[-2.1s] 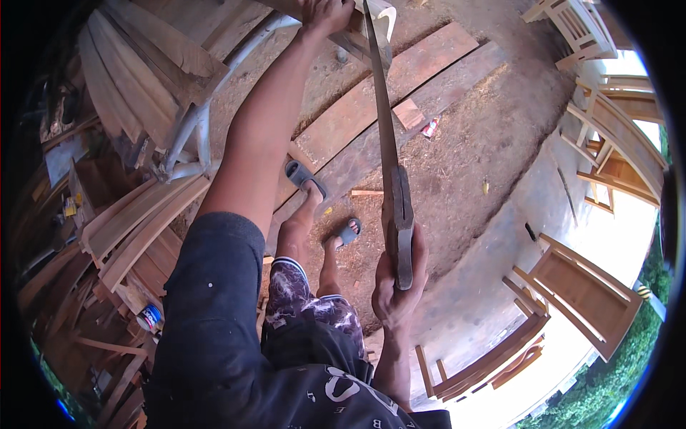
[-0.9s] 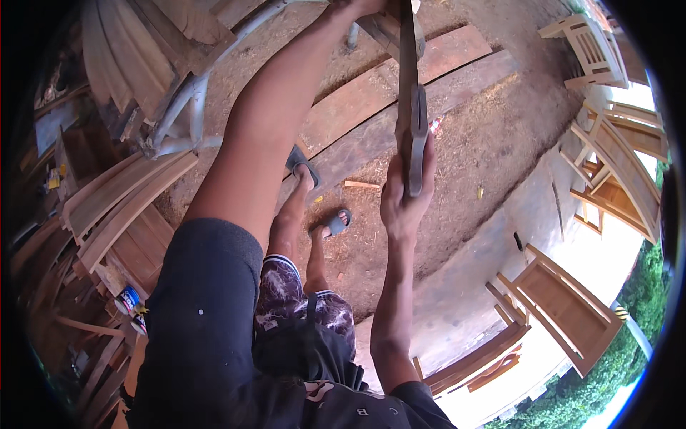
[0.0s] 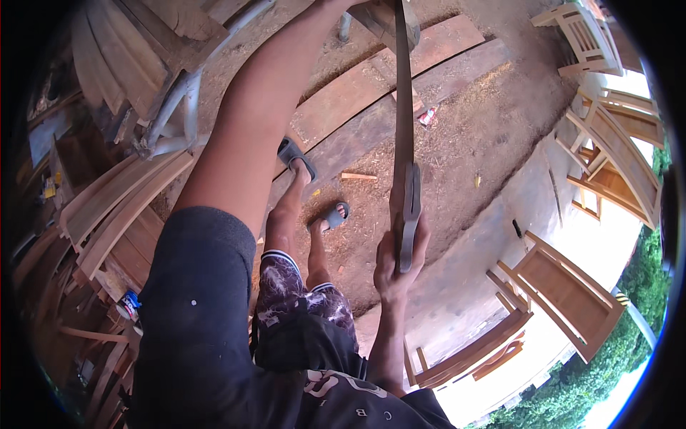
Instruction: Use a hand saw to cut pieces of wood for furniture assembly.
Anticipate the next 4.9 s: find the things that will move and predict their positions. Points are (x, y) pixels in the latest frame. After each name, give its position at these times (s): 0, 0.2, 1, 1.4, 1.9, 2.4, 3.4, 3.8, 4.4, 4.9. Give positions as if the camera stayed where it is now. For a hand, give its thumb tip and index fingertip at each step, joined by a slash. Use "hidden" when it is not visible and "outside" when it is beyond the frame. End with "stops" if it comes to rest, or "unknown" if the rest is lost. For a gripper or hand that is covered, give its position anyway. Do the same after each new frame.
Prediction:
hand saw: (405, 145) (410, 165) (422, 37) (410, 169) (401, 144) (408, 69) (418, 33) (407, 170) (409, 179) (400, 136)
right hand: (393, 232)/(421, 202) (392, 259)/(417, 234) (404, 84)/(430, 61) (386, 279)/(411, 255) (387, 245)/(416, 218) (400, 136)/(423, 108) (405, 92)/(427, 73) (382, 284)/(407, 263) (383, 298)/(410, 273) (388, 240)/(417, 210)

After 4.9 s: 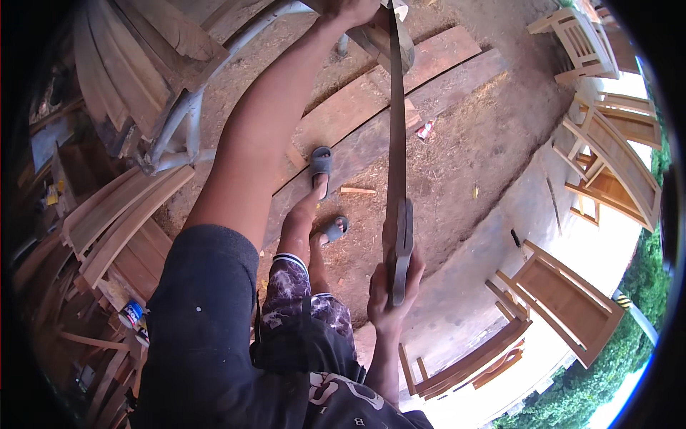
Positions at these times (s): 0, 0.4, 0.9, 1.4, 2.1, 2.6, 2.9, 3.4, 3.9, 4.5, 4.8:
hand saw: (398, 161) (423, 44) (414, 24) (412, 163) (411, 15) (404, 120) (406, 113) (404, 64) (406, 73) (401, 55) (409, 62)
long wooden plank: (372, 36) (385, 40) outside outside outside outside outside outside outside stops
left hand: outside (389, 5)/(382, 4) outside (385, 3)/(382, 2) (386, 7)/(378, 8) (381, 2)/(375, 3) outside/(374, 2) (379, 1)/(373, 3) (379, 4)/(373, 7) (377, 9)/(370, 11) (373, 6)/(368, 10)
right hand: (385, 259)/(412, 232) (415, 88)/(430, 71) (414, 91)/(429, 79) (404, 264)/(404, 235) (397, 74)/(423, 65) (394, 237)/(425, 207) (399, 228)/(423, 199) (408, 159)/(428, 134) (397, 174)/(413, 152) (386, 141)/(409, 116) (397, 167)/(419, 140)

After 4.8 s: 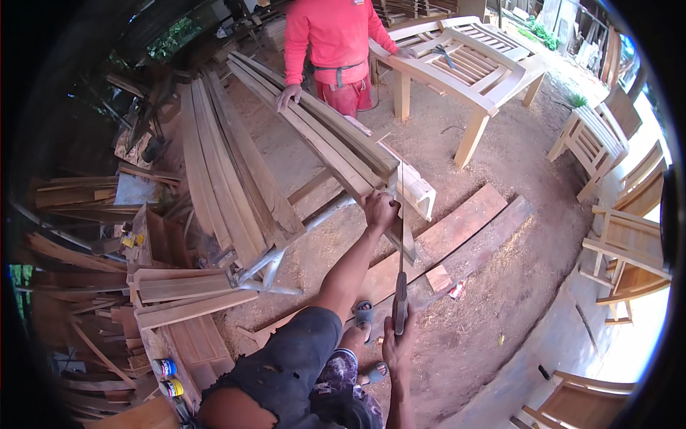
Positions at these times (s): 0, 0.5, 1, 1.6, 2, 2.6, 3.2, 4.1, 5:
hand saw: (402, 257) (405, 262) (402, 261) (406, 247) (401, 316) (404, 335) (414, 259) hidden (485, 242)
long wooden plank: (317, 147) (334, 147) (329, 151) (344, 178) (346, 181) (356, 192) (334, 160) (321, 157) (326, 151)
left hand: (393, 203)/(390, 207) (398, 203)/(395, 204) (396, 198)/(394, 199) (402, 199)/(397, 202) (401, 197)/(398, 199) (402, 196)/(399, 196) (393, 200)/(392, 202) (411, 226)/(404, 222) (419, 242)/(410, 233)
right hand: (389, 322)/(406, 306) (388, 322)/(407, 308) (387, 321)/(405, 306) (399, 300)/(414, 287) (383, 389)/(401, 375) (379, 407)/(397, 394) (403, 323)/(418, 308) (376, 415)/(385, 422) (466, 296)/(484, 283)

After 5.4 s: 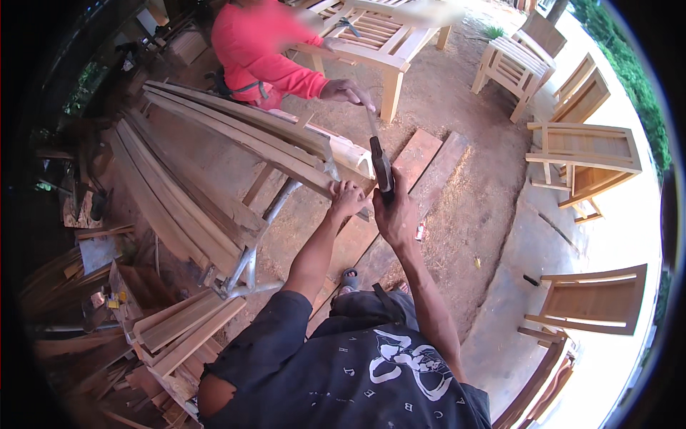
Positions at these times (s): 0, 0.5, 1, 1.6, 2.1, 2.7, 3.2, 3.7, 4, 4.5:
hand saw: (376, 145) (298, 39) stops
long wooden plank: (263, 153) (257, 152) (263, 143) (250, 131) (250, 139) (256, 131) (256, 128) (249, 133) stops
left hand: (372, 202)/(363, 198) (377, 212)/(374, 202) (344, 193)/(338, 179) (315, 168)/(302, 159) stops
right hand: (380, 193)/(398, 167) (373, 203)/(380, 183) (362, 221)/(367, 217) (363, 225)/(368, 221) (365, 223)/(372, 214) (354, 224)/(362, 215) (357, 223)/(365, 215) stops

